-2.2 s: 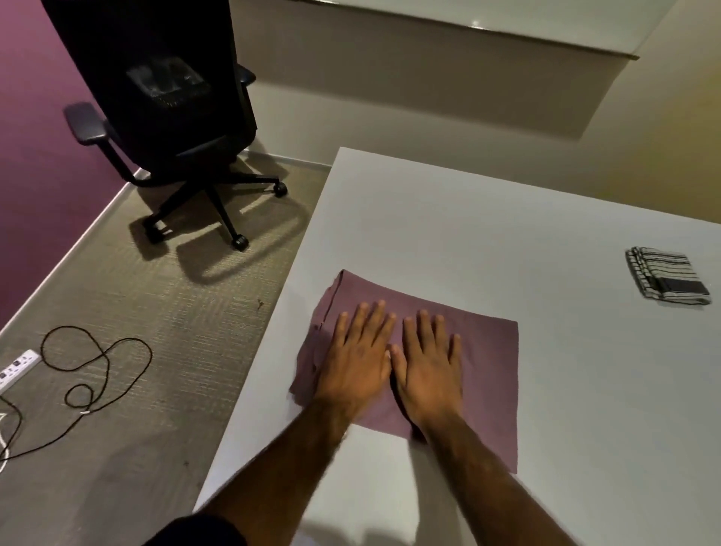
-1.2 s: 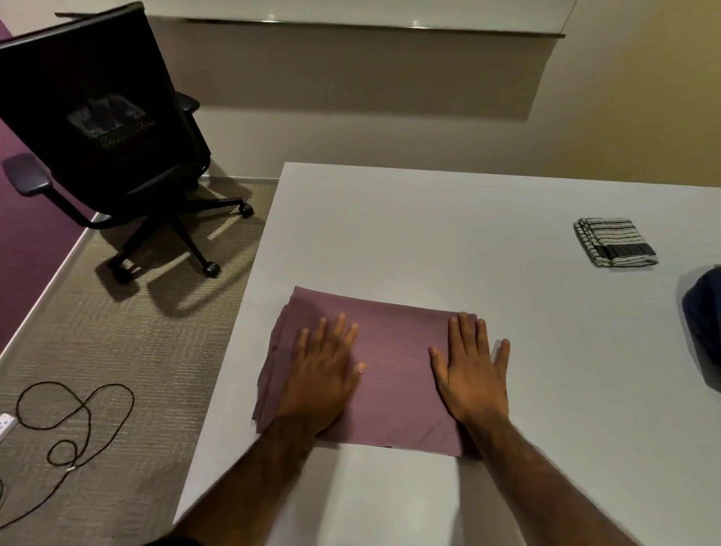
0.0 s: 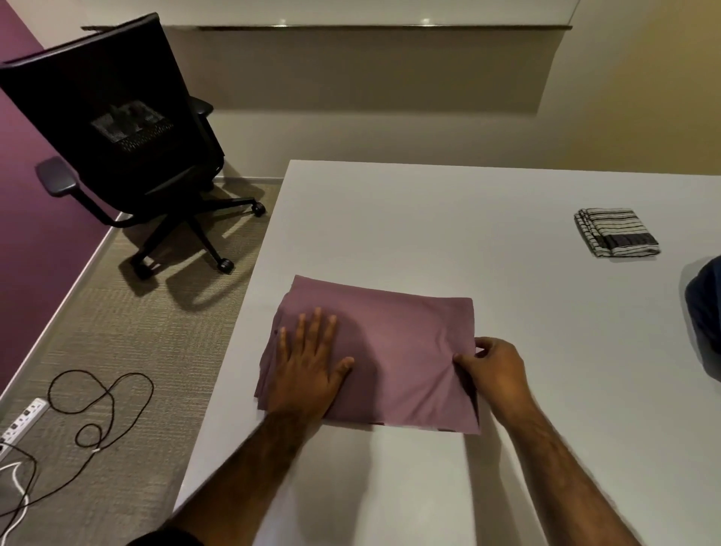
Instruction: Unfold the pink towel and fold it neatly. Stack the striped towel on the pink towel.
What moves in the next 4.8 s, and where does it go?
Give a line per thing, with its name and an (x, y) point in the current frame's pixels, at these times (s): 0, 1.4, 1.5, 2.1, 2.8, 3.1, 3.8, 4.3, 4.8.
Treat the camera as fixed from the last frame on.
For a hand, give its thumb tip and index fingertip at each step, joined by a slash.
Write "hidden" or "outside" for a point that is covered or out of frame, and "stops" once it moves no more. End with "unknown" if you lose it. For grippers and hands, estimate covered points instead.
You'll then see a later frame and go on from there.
pink towel with grey stripes: (372, 353) (333, 339) stops
left hand: (348, 356)/(329, 320) (244, 339)/(228, 309) (269, 327)/(253, 294) (322, 345)/(305, 309) (328, 353)/(310, 318) (331, 360)/(315, 334) outside/(671, 325) outside/(718, 280) outside
right hand: (458, 355)/(463, 345) (277, 325)/(279, 324) (297, 300)/(289, 300) (315, 313)/(333, 285) (315, 318)/(331, 287) (349, 362)/(380, 325) outside outside outside

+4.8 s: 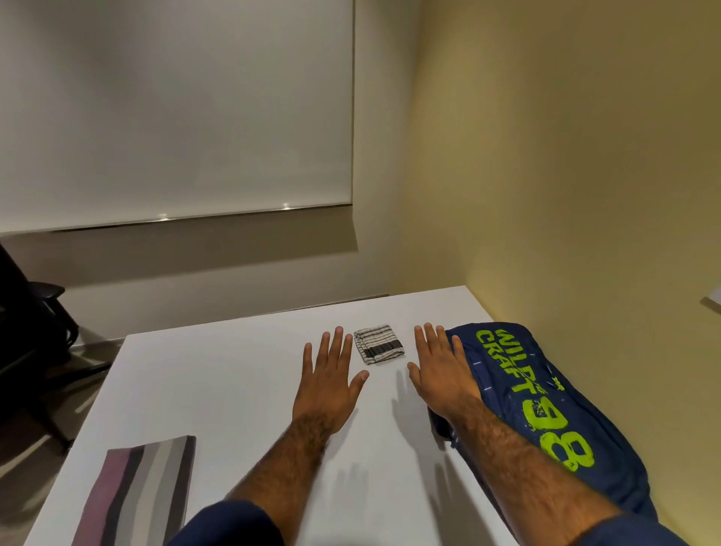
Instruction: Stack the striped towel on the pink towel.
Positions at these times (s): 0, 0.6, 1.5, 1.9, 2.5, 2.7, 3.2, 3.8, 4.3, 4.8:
black and white striped towel: (379, 344) (379, 344) (377, 345) (361, 339) (217, 404) (168, 450) (146, 498) (149, 485) (157, 483) (153, 492)
left hand: (366, 367)/(347, 333) (382, 331)/(365, 311) (367, 331)/(363, 330) (347, 325)/(351, 322) (187, 388)/(184, 383) (115, 449)/(119, 455) (85, 517)/(80, 525) (91, 493)/(98, 491) (109, 483)/(113, 487) (101, 497)/(87, 470)
right hand: (411, 355)/(420, 322) (395, 336)/(387, 314) (381, 347)/(380, 332) (370, 342)/(368, 333) (217, 396)/(202, 387) (158, 433)/(160, 427) (136, 458)/(139, 446) (140, 468)/(146, 472) (146, 483)/(153, 473) (136, 507)/(147, 465)

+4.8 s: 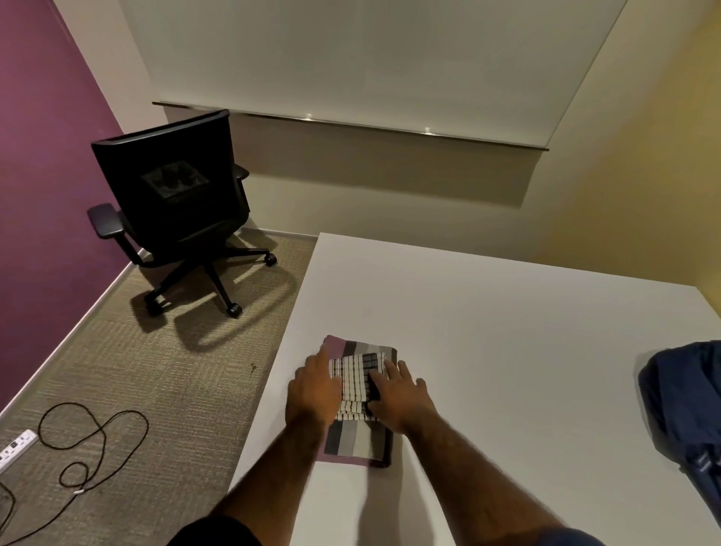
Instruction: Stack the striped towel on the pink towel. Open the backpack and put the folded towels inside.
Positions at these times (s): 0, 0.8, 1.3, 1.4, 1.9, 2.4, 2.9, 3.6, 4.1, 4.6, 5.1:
navy backpack with green lettering: (685, 417) (685, 417) (685, 417) (685, 417) (685, 417) (685, 417) outside (702, 454) (693, 453) stops
left hand: (343, 380)/(328, 351) (532, 414)/(500, 361) outside outside outside outside outside outside (660, 411)/(637, 406) (677, 408)/(666, 403) (673, 406)/(679, 411)
right hand: (371, 401)/(374, 366) (632, 458)/(639, 453) outside outside outside outside outside outside outside outside (686, 408)/(700, 414)

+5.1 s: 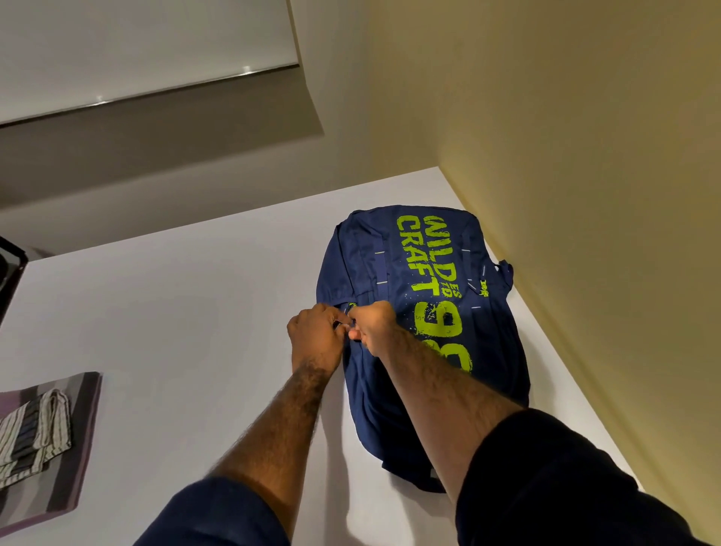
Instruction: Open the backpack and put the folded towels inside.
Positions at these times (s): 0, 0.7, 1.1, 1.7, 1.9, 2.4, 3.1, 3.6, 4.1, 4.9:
navy backpack with green lettering: (419, 335) (425, 334) (429, 336) (434, 340) (436, 341) (441, 341) (433, 344) (430, 341) (439, 338) (441, 332)
left hand: (335, 318)/(345, 320) (345, 295)/(339, 303) (349, 299)/(349, 299) (356, 293)/(347, 293) (363, 315)/(360, 316) (398, 437)/(404, 425) (356, 421)/(373, 418) (499, 417)/(478, 360) (508, 415)/(496, 367) (501, 400)/(493, 366)
right hand: (351, 314)/(354, 317) (358, 361)/(360, 356) (365, 379)/(375, 395) (404, 439)/(412, 464) (419, 444)/(433, 466) (426, 439)/(445, 461) (539, 428)/(549, 439) (533, 425)/(540, 433) (539, 429)/(574, 447) (553, 358)/(555, 359)

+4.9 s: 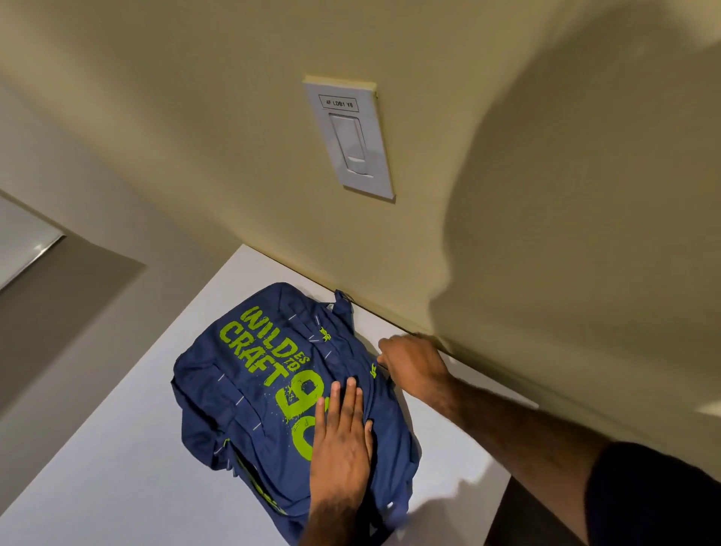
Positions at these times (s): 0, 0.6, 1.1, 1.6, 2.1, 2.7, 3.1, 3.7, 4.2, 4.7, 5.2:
navy backpack with green lettering: (295, 405) (299, 405) (309, 414) (301, 419) (290, 411) (293, 384) (291, 387) (284, 394) stops
left hand: (364, 423)/(350, 396) (359, 429)/(349, 400) (323, 524)/(289, 452) (270, 494)/(274, 468) (156, 364)/(155, 370) (202, 343)/(180, 322) (225, 358)/(200, 344) (227, 387)/(194, 370) outside outside outside
right hand: (384, 355)/(388, 353) (350, 312)/(349, 310) (400, 419)/(381, 387) (374, 371)/(365, 370) (276, 276)/(282, 278) (279, 279)/(275, 282) (249, 335)/(247, 306) (260, 353)/(256, 320) (234, 434)/(231, 376) outside outside

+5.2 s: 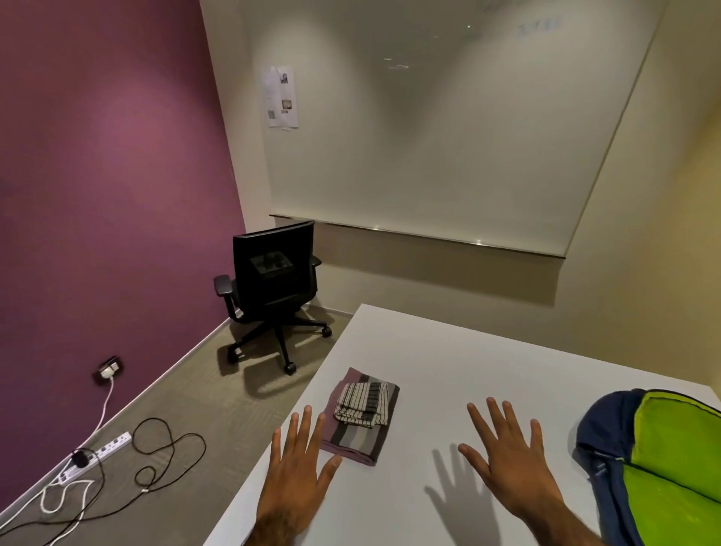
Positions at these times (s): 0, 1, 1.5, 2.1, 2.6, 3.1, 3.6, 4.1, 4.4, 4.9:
pink towel with grey stripes: (358, 417) (358, 417) (395, 440) (401, 451) (399, 454) (403, 448) (469, 458) (675, 544) outside outside
black and white striped towel: (364, 403) (364, 403) (391, 412) (399, 424) (398, 427) (401, 422) (471, 430) (686, 513) (717, 537) outside
left hand: (339, 457)/(322, 432) (356, 390)/(359, 371) (378, 412)/(371, 403) (378, 399)/(387, 379) (382, 392)/(384, 384) (385, 383)/(383, 384) (452, 386)/(450, 386) (630, 453)/(627, 453) (662, 479)/(653, 469) (681, 495)/(686, 488)
right hand: (463, 440)/(475, 399) (330, 443)/(354, 426) (402, 427)/(421, 425) (426, 430)/(437, 413) (429, 432)/(436, 426) (435, 413)/(443, 419) (515, 427)/(531, 431) outside outside outside

